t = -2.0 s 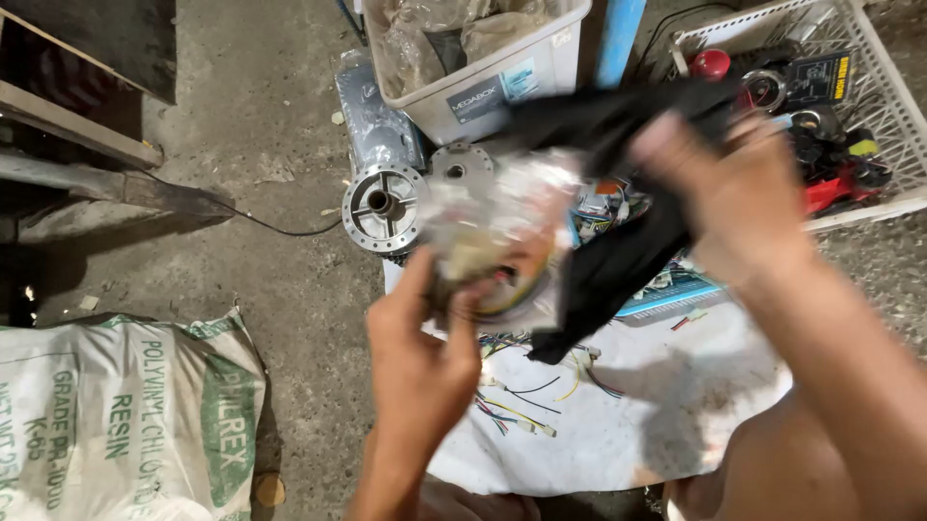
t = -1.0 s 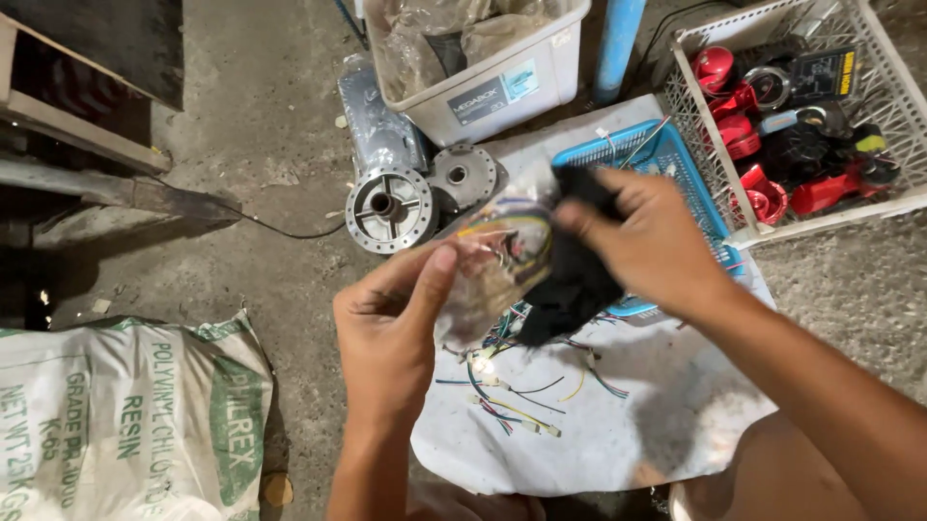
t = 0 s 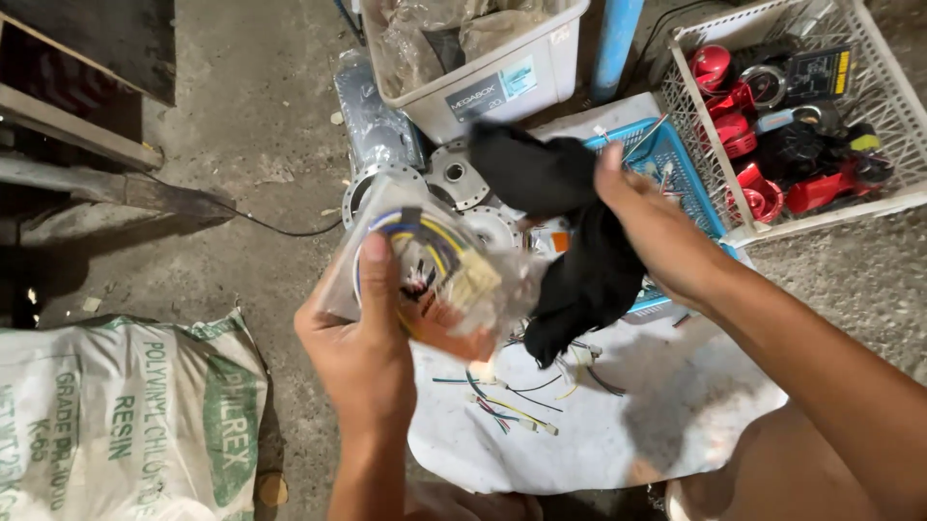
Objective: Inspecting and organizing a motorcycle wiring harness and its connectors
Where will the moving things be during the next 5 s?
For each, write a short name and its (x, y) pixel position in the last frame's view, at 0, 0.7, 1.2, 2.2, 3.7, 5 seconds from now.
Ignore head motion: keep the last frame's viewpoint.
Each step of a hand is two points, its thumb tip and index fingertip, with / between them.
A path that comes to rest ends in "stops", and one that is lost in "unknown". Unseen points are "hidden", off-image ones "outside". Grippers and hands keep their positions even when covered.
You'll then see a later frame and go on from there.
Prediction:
black cloth rag: (582, 239) (573, 248) (595, 282) (561, 291) (496, 237) (486, 188)
clear and orange packet of wiring: (427, 268) (442, 230) (506, 265) (449, 220) (489, 287) (472, 264)
left hand: (380, 247)/(404, 231) (405, 246)/(423, 263) (479, 312)/(469, 237) (483, 261)/(477, 262) (479, 252)/(514, 240) (401, 256)/(485, 229)
right hand: (610, 158)/(584, 184) (564, 180)/(570, 199) (580, 262)/(561, 250) (515, 261)/(517, 258) (503, 291)/(494, 267) (506, 252)/(492, 182)

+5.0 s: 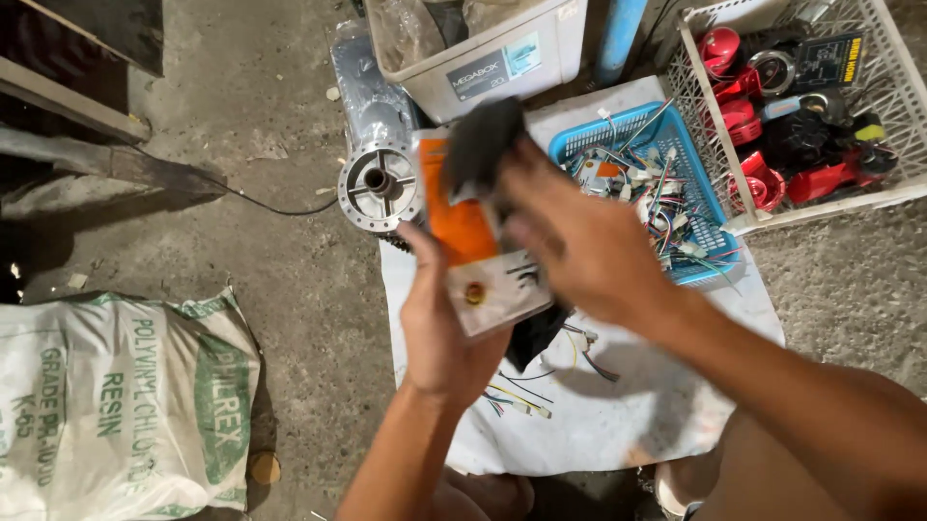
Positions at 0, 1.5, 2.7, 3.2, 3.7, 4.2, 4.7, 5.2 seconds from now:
black cloth rag: (492, 159) (598, 291) (594, 342) (533, 317) (586, 316) (561, 313) (560, 276) (551, 319)
clear and orange packet of wiring: (478, 239) (635, 167) (657, 200) stops
white connector with coloured wires: hidden hidden hidden hidden hidden (505, 280) (475, 265) (485, 283)
left hand: (404, 229)/(492, 203) (563, 202)/(563, 210) (539, 252)/(532, 247) (481, 311)/(474, 311) (499, 292)/(499, 270) (497, 289)/(500, 281) (479, 265)/(479, 245) (481, 315)/(482, 277)
right hand: (513, 226)/(499, 155) (611, 335)/(617, 327) (590, 336)/(616, 327) (511, 285)/(515, 272) (588, 297)/(594, 289) (555, 295)/(558, 290) (543, 240)/(561, 248) (535, 294)/(511, 253)

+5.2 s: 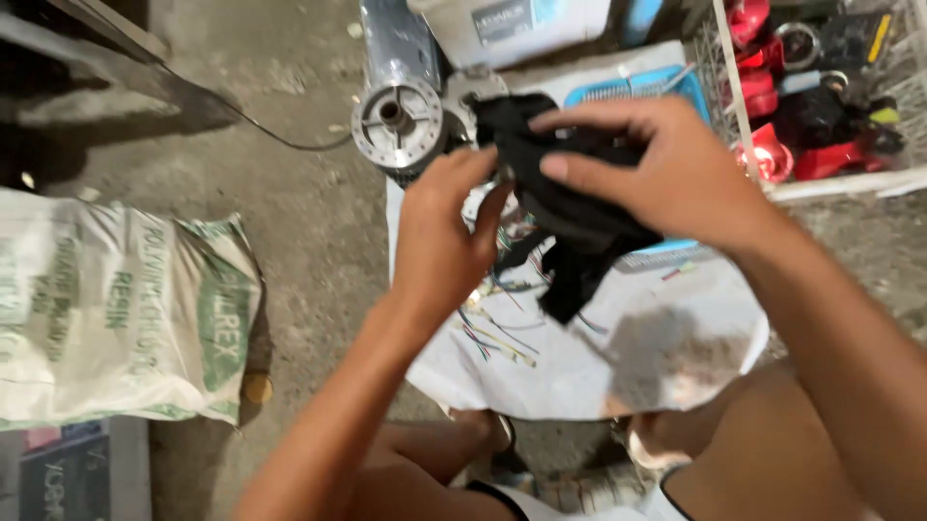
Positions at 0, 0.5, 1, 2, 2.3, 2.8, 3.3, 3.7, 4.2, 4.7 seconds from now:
black cloth rag: (572, 203) (563, 187) (571, 217) (561, 203) (554, 203) (548, 198) (586, 214) (546, 212) (549, 214) (531, 225)
white connector with coloured wires: (509, 186) (526, 190) (515, 140) (476, 136) (532, 127) (504, 145) (377, 126) (484, 141) (394, 115) (468, 137)
left hand: (502, 197)/(508, 154) (494, 210)/(523, 166) (509, 165)/(520, 146) (496, 156)/(511, 155) (521, 179)/(525, 149) (524, 159)/(524, 139) (349, 109)/(369, 115) (487, 142)/(488, 111) (348, 96)/(364, 83) (480, 140)/(474, 105)
right hand: (559, 173)/(540, 132) (580, 205)/(569, 182) (595, 117)/(543, 149) (556, 157)/(534, 124) (531, 185)/(520, 166) (529, 208)/(539, 215) (551, 169)/(546, 163) (504, 194)/(498, 180) (536, 235)/(530, 213) (512, 190)/(491, 166)

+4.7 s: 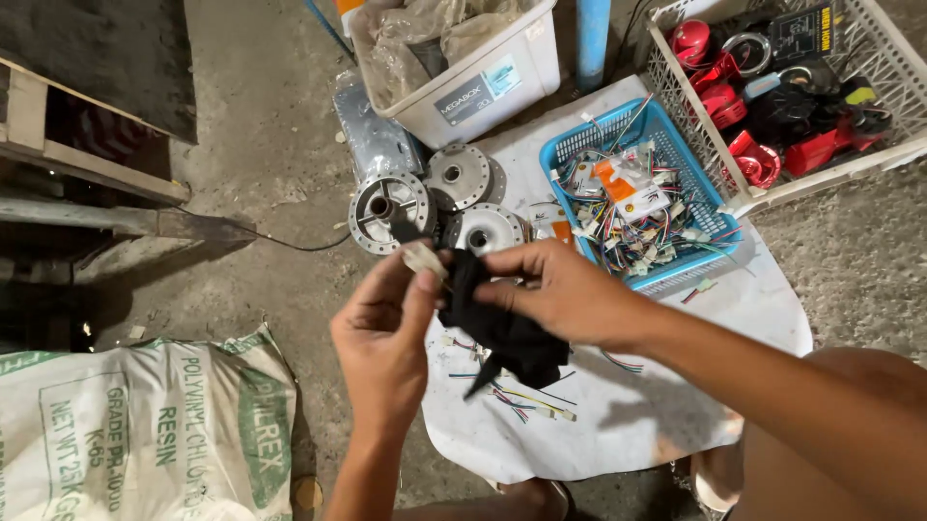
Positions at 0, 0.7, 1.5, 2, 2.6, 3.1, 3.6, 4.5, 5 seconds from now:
black cloth rag: (500, 326) (503, 319) (494, 316) (496, 310) (542, 230) (498, 313) (503, 324) (495, 334) (529, 280)
white connector with coloured wires: (427, 265) (447, 276) (445, 293) (335, 284) (433, 291) (444, 285) (459, 279) (436, 295) (438, 280)
left hand: (433, 273)/(426, 241) (464, 286)/(470, 276) (461, 307)/(455, 279) (299, 275)/(320, 268) (422, 275)/(419, 275) (462, 296)/(453, 303) (472, 294)/(470, 283) (425, 285)/(431, 299) (427, 270)/(423, 274)
right hand: (475, 300)/(456, 278) (487, 318)/(479, 300) (489, 337)/(469, 313) (491, 323)/(479, 298) (535, 231)/(538, 179) (492, 325)/(477, 307) (495, 332)/(484, 322) (493, 348)/(477, 335) (496, 276)/(489, 218)

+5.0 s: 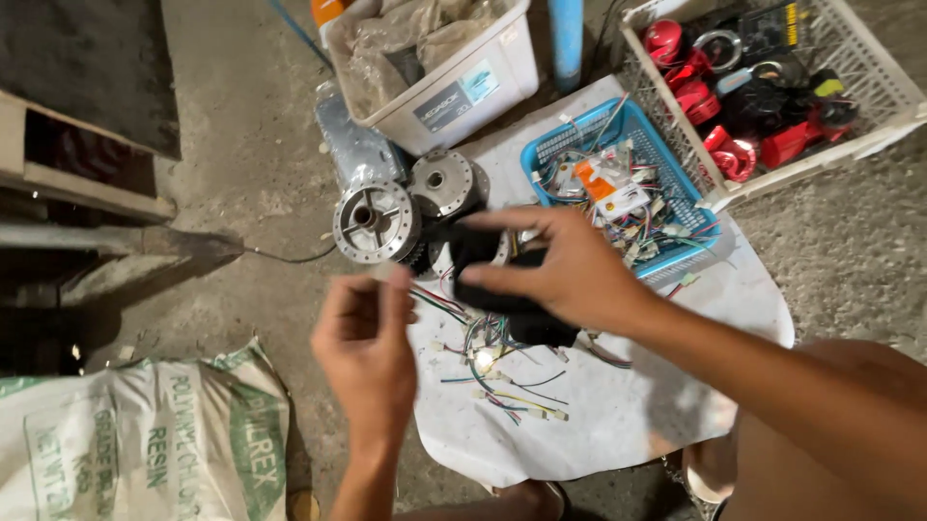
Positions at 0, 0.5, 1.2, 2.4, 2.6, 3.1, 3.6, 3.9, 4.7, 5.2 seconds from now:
black cloth rag: (507, 287) (502, 295) (532, 265) (591, 297) (620, 257) (698, 320) (650, 298) (646, 301) (550, 284) (557, 302)
white connector with coloured wires: (417, 289) (336, 265) (484, 262) (522, 237) (575, 220) (586, 177) (609, 183) hidden hidden hidden
left hand: (405, 280)/(402, 284) (289, 266)/(313, 277) (497, 272)/(480, 247) (522, 283)/(539, 277) (569, 279)/(576, 269) (579, 202)/(586, 212) (569, 156)/(557, 167) (532, 188)/(535, 184) (497, 293)/(498, 285) (514, 284)/(517, 269)
right hand: (474, 284)/(465, 226) (492, 301)/(500, 297) (509, 235)/(508, 209) (546, 275)/(546, 271) (578, 221)/(600, 236) (672, 296)/(683, 295) (654, 300)/(686, 301) (644, 295)/(660, 289) (544, 330)/(557, 312) (567, 321)/(577, 315)

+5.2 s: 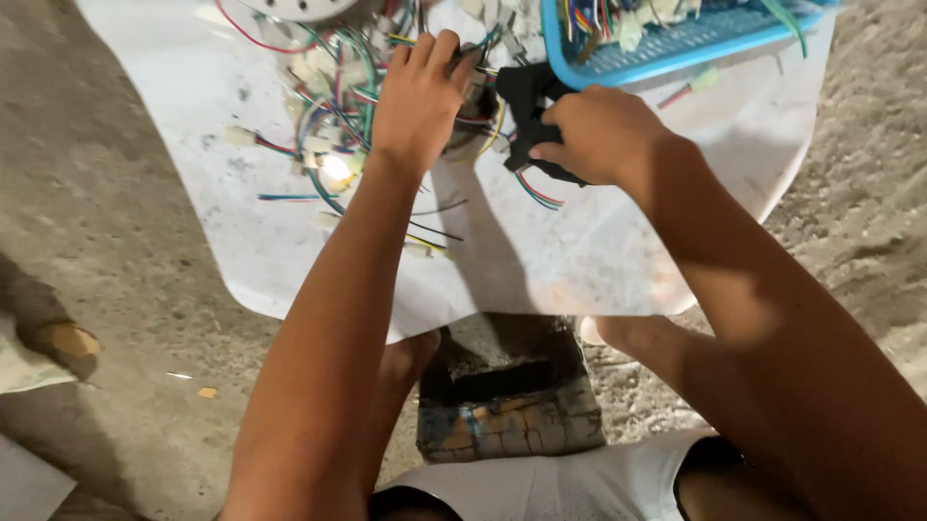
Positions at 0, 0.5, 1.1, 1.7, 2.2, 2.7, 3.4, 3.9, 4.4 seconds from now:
black cloth rag: (533, 119) (527, 107) (581, 206) outside hidden outside outside hidden outside
bunch of wired white connectors: (471, 72) (407, 106) (410, 273) hidden hidden hidden hidden hidden hidden
left hand: (460, 82)/(469, 50) (385, 112)/(386, 78) (367, 309)/(359, 253) unknown
right hand: (548, 154)/(562, 142) (544, 135)/(564, 123) unknown

